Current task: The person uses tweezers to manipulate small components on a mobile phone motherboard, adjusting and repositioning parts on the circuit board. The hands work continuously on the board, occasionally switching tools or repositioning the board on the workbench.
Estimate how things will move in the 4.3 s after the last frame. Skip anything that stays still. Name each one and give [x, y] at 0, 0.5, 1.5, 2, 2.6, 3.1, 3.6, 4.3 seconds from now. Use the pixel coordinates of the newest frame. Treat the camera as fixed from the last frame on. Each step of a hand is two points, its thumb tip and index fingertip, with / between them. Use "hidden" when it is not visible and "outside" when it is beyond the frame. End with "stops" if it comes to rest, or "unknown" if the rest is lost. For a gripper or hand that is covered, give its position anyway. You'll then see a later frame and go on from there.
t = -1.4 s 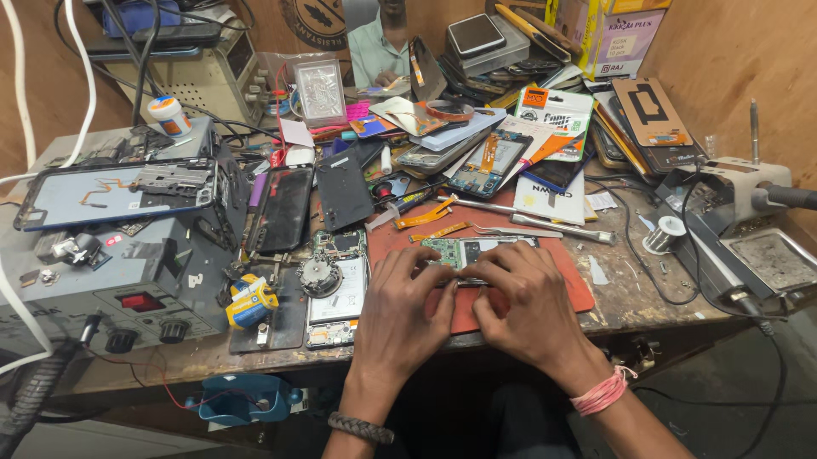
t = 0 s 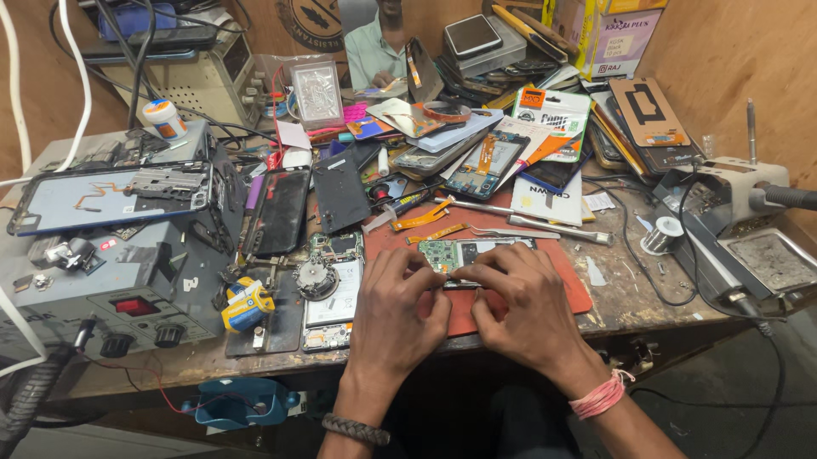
left hand: [439, 293]/[438, 284] [444, 294]/[439, 290] [416, 284]/[426, 272] [429, 283]/[440, 265] [428, 283]/[438, 262] [427, 281]/[437, 267] [417, 283]/[426, 257] [417, 273]/[422, 251]

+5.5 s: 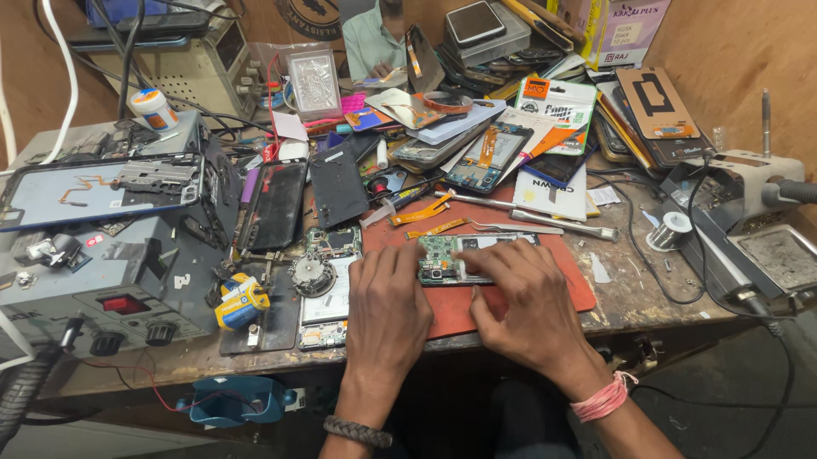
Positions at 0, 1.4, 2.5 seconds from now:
left hand: [412, 274]/[417, 252] [421, 283]/[435, 262] [415, 279]/[420, 262]

